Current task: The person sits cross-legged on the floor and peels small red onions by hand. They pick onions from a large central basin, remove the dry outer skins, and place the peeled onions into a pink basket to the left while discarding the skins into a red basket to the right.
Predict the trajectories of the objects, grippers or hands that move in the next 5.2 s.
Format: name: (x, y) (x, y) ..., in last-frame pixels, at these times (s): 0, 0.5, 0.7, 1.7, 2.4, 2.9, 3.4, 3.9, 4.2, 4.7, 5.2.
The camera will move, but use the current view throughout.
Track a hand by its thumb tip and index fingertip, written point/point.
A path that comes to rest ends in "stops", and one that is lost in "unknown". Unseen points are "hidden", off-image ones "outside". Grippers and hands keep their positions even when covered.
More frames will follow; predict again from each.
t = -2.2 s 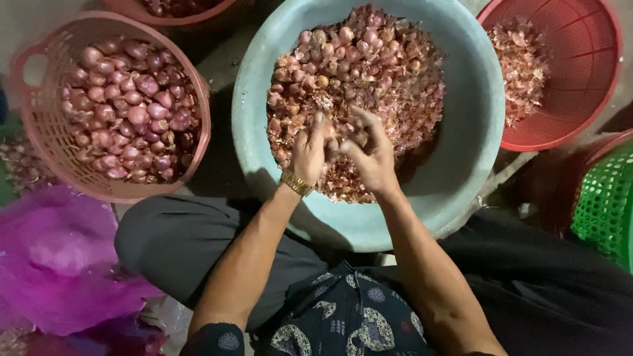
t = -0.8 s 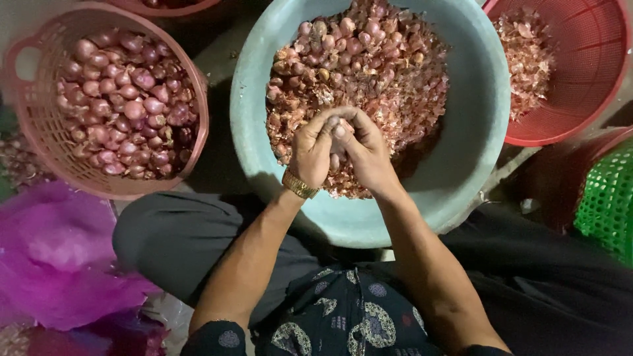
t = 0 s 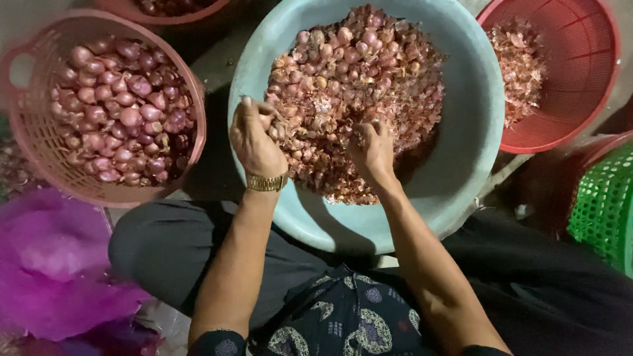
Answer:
small red onion: (269, 125) (296, 126) hidden hidden hidden hidden hidden hidden hidden hidden hidden
small red onion: hidden hidden (350, 108) (351, 142) (366, 146) (359, 133) (294, 122) hidden hidden hidden hidden
small red onion: hidden hidden hidden hidden hidden hidden hidden hidden hidden (360, 147) (357, 162)
left hand: (244, 98)/(272, 109) (283, 100)/(289, 101) (316, 112)/(319, 110) (340, 122)/(343, 131) (364, 140)/(368, 132) (341, 124)/(333, 117) (279, 85)/(285, 97) (130, 116)/(142, 117) (213, 106)/(222, 115) (361, 154)/(361, 126) (352, 144)/(348, 159)
right hand: (351, 142)/(356, 127) (316, 109)/(320, 97) (355, 96)/(347, 109) (363, 137)/(362, 127) (373, 140)/(367, 134) (358, 125)/(356, 124) (329, 146)/(332, 146) (325, 139)/(334, 123) (321, 133)/(323, 130) (376, 123)/(361, 147) (374, 149)/(353, 165)

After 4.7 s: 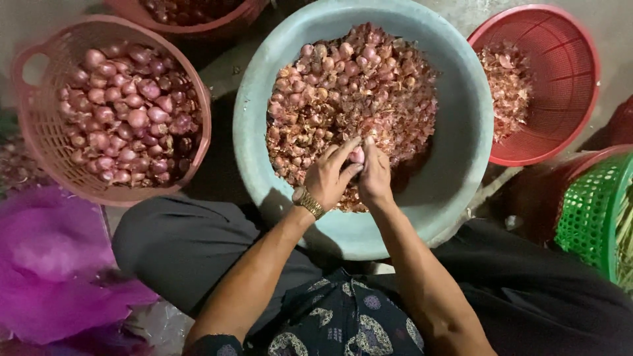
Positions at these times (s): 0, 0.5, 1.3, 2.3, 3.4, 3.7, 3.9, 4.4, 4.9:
small red onion: (356, 155) (352, 170) (345, 164) (348, 171) (353, 182) (354, 176) (359, 163) (363, 164) (365, 168)
left hand: (357, 163)/(357, 136) (348, 152)/(344, 167) (343, 143)/(354, 145) (364, 170)/(363, 153) (360, 158)/(370, 169) (351, 154)/(361, 149) (368, 167)/(368, 142) (362, 171)/(368, 145) (367, 170)/(370, 161)
right hand: (371, 133)/(357, 156) (369, 158)/(349, 173) (372, 156)/(368, 147) (373, 153)/(366, 134) (389, 147)/(375, 166) (359, 163)/(354, 165) (365, 156)/(359, 167) (374, 151)/(364, 167) (376, 155)/(377, 176)

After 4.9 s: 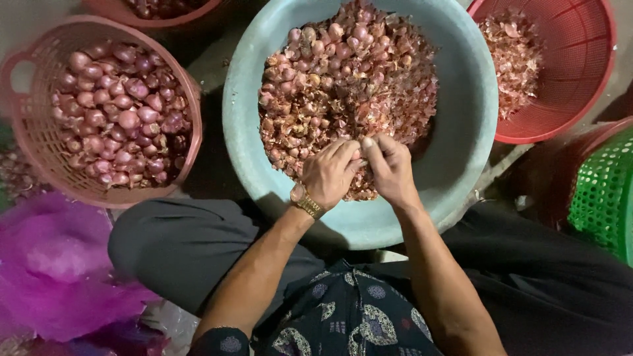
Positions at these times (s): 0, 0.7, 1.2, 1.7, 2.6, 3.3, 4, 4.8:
small red onion: (356, 154) (342, 156) (318, 144) (227, 132) hidden hidden hidden hidden
small red onion: hidden hidden hidden hidden hidden (320, 150) (333, 151) (325, 150)
left hand: (359, 156)/(361, 146) (340, 138)/(347, 125) (320, 137)/(318, 130) (197, 125)/(215, 123) (268, 108)/(275, 106) (311, 136)/(309, 121) (324, 138)/(335, 124) (319, 130)/(333, 128)
right hand: (365, 139)/(368, 161) (338, 156)/(335, 146) (331, 131)/(337, 140) (312, 82)/(311, 70) (297, 162)/(297, 151) (322, 131)/(323, 134) (344, 135)/(337, 133) (345, 143)/(339, 132)

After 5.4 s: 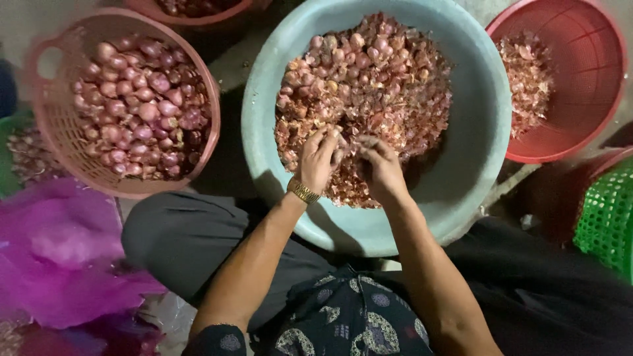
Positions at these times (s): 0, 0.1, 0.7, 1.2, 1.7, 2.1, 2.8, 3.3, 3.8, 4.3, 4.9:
small red onion: hidden hidden (363, 151) (363, 147) (384, 156) (390, 148) (393, 149) (366, 148) (308, 16) hidden hidden
left hand: (336, 126)/(346, 141) (328, 118)/(338, 132) (359, 161)/(363, 132) (352, 140)/(354, 147) (386, 159)/(386, 136) (376, 150)/(386, 139) (335, 168)/(331, 168) (326, 179)/(320, 177) (344, 156)/(337, 166) (373, 133)/(370, 155) (373, 134)/(374, 161)
right hand: (364, 146)/(360, 140) (361, 154)/(357, 143) (377, 129)/(361, 115) (364, 157)/(360, 126) (391, 145)/(383, 149) (399, 146)/(387, 132) (388, 141)/(385, 150) (381, 149)/(363, 129) (348, 82)/(342, 60) (368, 149)/(367, 145) (385, 139)/(373, 141)

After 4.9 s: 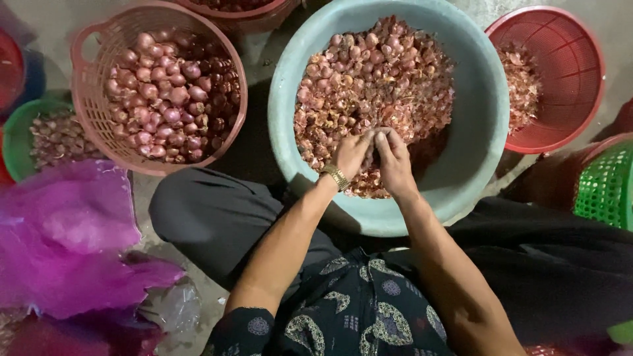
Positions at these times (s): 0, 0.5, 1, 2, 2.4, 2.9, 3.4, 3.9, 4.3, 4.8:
small red onion: (375, 144) (374, 146) (390, 131) (345, 118) hidden hidden hidden hidden hidden hidden
left hand: (370, 130)/(371, 156) (368, 134)/(375, 130) (393, 133)/(392, 118) (355, 173)/(350, 163) (326, 169)/(324, 166) (299, 159)/(290, 157) (340, 153)/(334, 155) (340, 149)/(348, 134) (343, 151)/(353, 144) (345, 151)/(341, 158)
right hand: (381, 133)/(371, 135) (379, 137)/(370, 133) (391, 127)/(386, 130) (348, 108)/(344, 120) outside (381, 134)/(374, 133) (341, 171)/(339, 167) (361, 151)/(357, 144) (358, 147)/(356, 163) (351, 153)/(349, 168)

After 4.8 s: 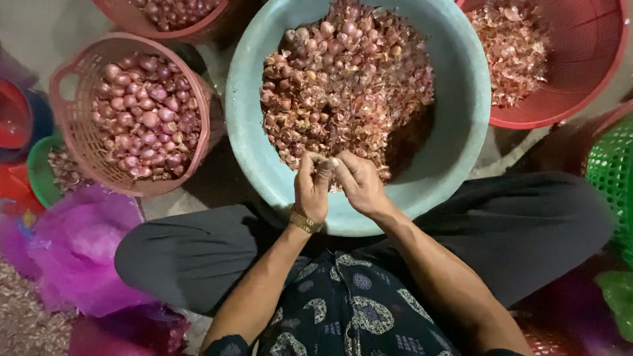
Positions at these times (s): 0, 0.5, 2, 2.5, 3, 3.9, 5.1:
small red onion: (328, 173) (324, 173) (187, 140) hidden hidden hidden hidden
small red onion: hidden hidden hidden (334, 166) (323, 176) hidden hidden
left hand: (328, 159)/(327, 165) (316, 152)/(331, 146) (190, 137)/(206, 143) (342, 169)/(337, 156) (314, 158)/(322, 161) (201, 58)/(221, 73) (322, 154)/(330, 153)
right hand: (333, 162)/(334, 175) (320, 178)/(319, 156) (351, 142)/(351, 148) (346, 153)/(326, 150) (330, 162)/(320, 159) (354, 149)/(351, 144) (344, 153)/(337, 160)

